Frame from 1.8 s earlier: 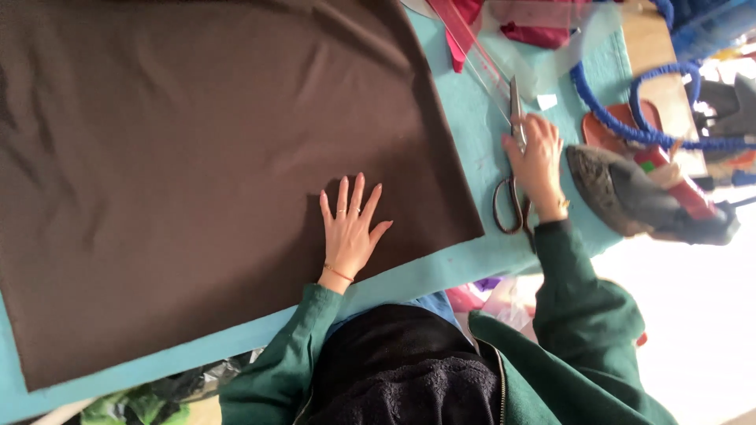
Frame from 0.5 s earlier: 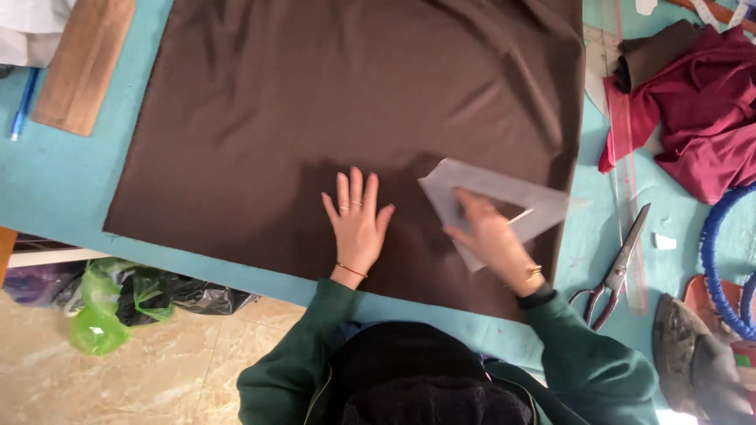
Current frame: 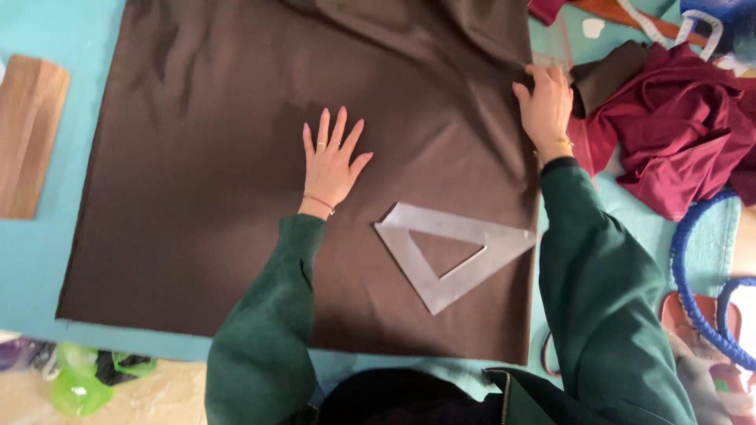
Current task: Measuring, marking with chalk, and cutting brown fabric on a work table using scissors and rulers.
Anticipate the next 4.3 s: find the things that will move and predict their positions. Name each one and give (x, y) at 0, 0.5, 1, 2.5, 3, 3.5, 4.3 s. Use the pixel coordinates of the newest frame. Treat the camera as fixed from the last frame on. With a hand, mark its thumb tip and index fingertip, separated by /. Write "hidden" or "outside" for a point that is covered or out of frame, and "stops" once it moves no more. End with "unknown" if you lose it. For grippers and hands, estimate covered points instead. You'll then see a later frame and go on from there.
clear plastic set square: (446, 250) (446, 250) (446, 250) (473, 278) (488, 280) (492, 287) (497, 288)
white tailor's chalk: (638, 262) (638, 262) (638, 262) (576, 363) (544, 377) (546, 373) (543, 353)
large brown fabric sheet: (307, 177) (317, 166) (326, 157) (336, 212) stops
left hand: (370, 153)/(362, 120) (380, 135)/(372, 101) (378, 134)/(375, 98) (487, 345)/(484, 315) (484, 342)/(499, 314) (487, 347)/(505, 323) (483, 345)/(496, 337)
right hand: (517, 86)/(528, 68) (542, 59)/(544, 60) (429, 152)/(431, 121) (572, 359)/(577, 369) (540, 374)/(546, 381) (542, 371)/(547, 379) (546, 355)/(548, 368)

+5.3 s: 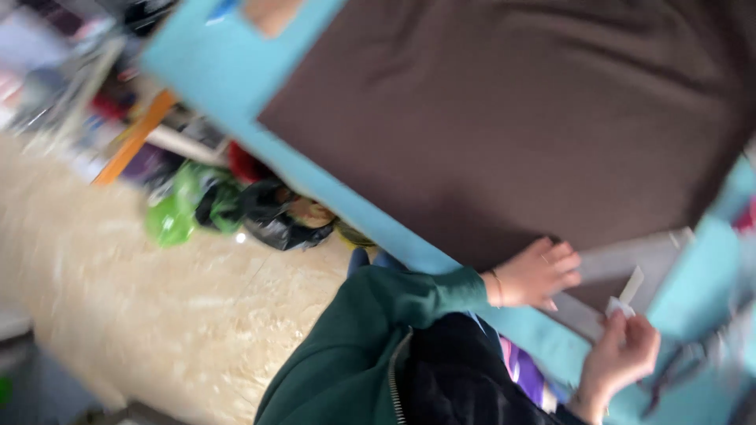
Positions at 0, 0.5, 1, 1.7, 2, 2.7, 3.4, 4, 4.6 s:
clear plastic set square: (614, 283) (612, 286) (610, 287) (611, 287) (611, 286) (590, 285) (594, 284) (593, 282) (599, 286)
white tailor's chalk: (618, 308) (616, 366) (571, 374) (576, 366) (577, 365) (543, 313) (591, 344) (533, 307) (633, 374)
left hand: (553, 309)/(573, 278) (539, 302)/(579, 271) (545, 304)/(580, 272) (546, 302)/(580, 271) (546, 302)/(581, 271) (549, 305)/(570, 327) (531, 303)/(581, 326) (527, 302)/(580, 327) (544, 297)/(581, 336)
right hand: (622, 315)/(627, 321) (619, 368)/(622, 371) (567, 371)/(573, 374) (571, 364)/(577, 365) (572, 365)/(579, 364) (540, 314)/(539, 325) (585, 360)/(586, 353) (532, 314)/(529, 317) (636, 393)/(630, 385)

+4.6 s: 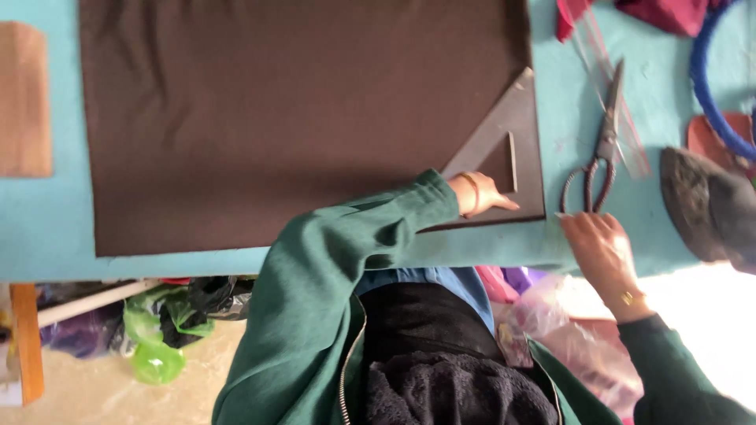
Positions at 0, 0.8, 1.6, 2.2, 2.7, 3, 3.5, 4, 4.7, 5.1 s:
clear plastic set square: (499, 159) (496, 162) (492, 161) (497, 163) (346, 121) (52, 239) (24, 235) (36, 242) stops
white tailor's chalk: (561, 217) (567, 186) (567, 180) (526, 137) (509, 114) (431, 151) (408, 170) (427, 174) (379, 193) (315, 223)
left hand: (465, 202)/(515, 210) (478, 202)/(505, 210) (456, 186)/(451, 160) (462, 182)/(448, 158) (326, 177)/(298, 156) (93, 269)/(73, 289) (26, 265)/outside (282, 226)/(275, 216) (291, 201)/(273, 176) (252, 209)/(226, 189)
right hand: (573, 230)/(563, 229) (580, 190)/(578, 185) (573, 181)/(577, 186) (533, 137)/(539, 137) (524, 116)/(519, 115) (442, 148)/(441, 151) (416, 169)/(416, 170) (430, 174)/(436, 174) (381, 194)/(385, 193) (317, 221)/(320, 223)

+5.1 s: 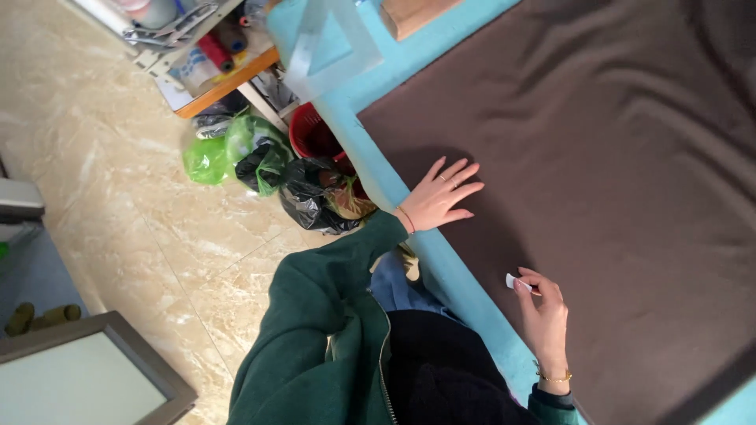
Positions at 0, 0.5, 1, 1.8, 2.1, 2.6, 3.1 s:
white tailor's chalk: (514, 282) (510, 275) (506, 277) (656, 402) (646, 421) outside outside
left hand: (473, 212)/(482, 184) (439, 170)/(439, 153) (418, 138)/(417, 124) (539, 332)/(575, 311) (572, 359)/(614, 343) (595, 358)/(633, 335) (575, 352)/(617, 329)
right hand: (520, 284)/(516, 285) (515, 277)/(511, 277) (510, 277)/(506, 279) (658, 402)/(663, 409) outside outside outside

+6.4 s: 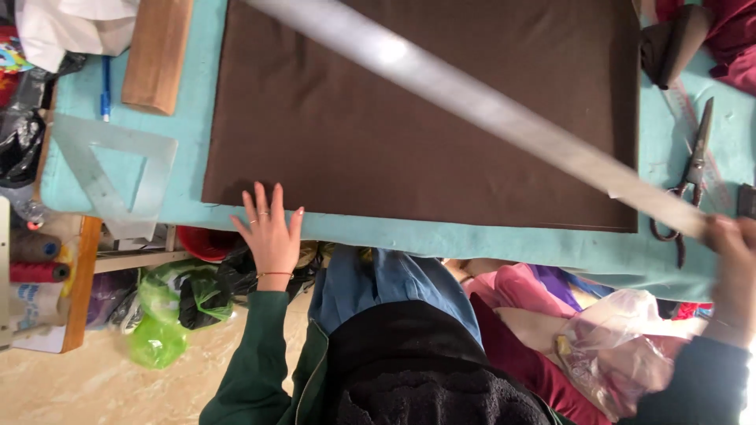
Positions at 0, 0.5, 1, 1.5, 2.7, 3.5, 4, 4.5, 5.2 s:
long steel ruler: hidden (398, 201) (393, 208) (387, 209) (388, 209) (380, 210) (374, 209) (364, 209) (379, 210)
left hand: (302, 209)/(280, 186) (238, 229)/(224, 222) (249, 216)/(233, 196) (243, 215)/(232, 196) (241, 215)/(229, 199) (227, 214)/(214, 198) (223, 214)/(211, 198) (220, 216)/(206, 200) (206, 223)/(200, 207)

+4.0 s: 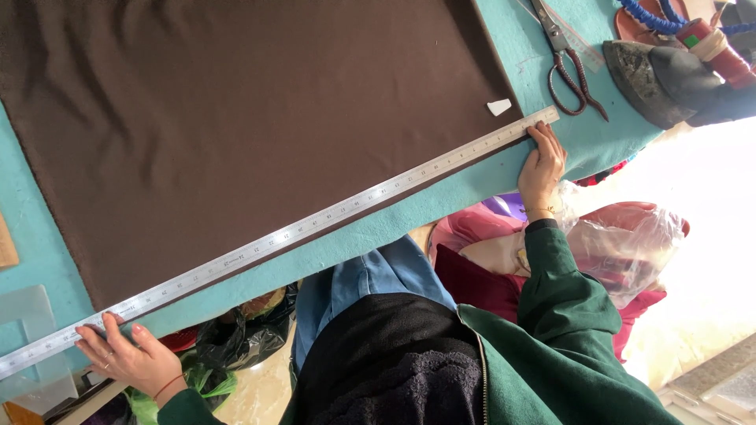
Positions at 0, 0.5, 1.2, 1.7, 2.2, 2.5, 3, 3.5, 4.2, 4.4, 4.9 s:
left hand: (130, 326)/(113, 314) (129, 329)/(106, 320) (124, 340)/(106, 330) (121, 340)/(108, 331) (120, 333)/(117, 329) (121, 333)/(118, 330) (123, 336)/(117, 329) (121, 333)/(117, 330) (123, 335)/(117, 329) (122, 335)/(118, 329) (120, 339)/(105, 331)

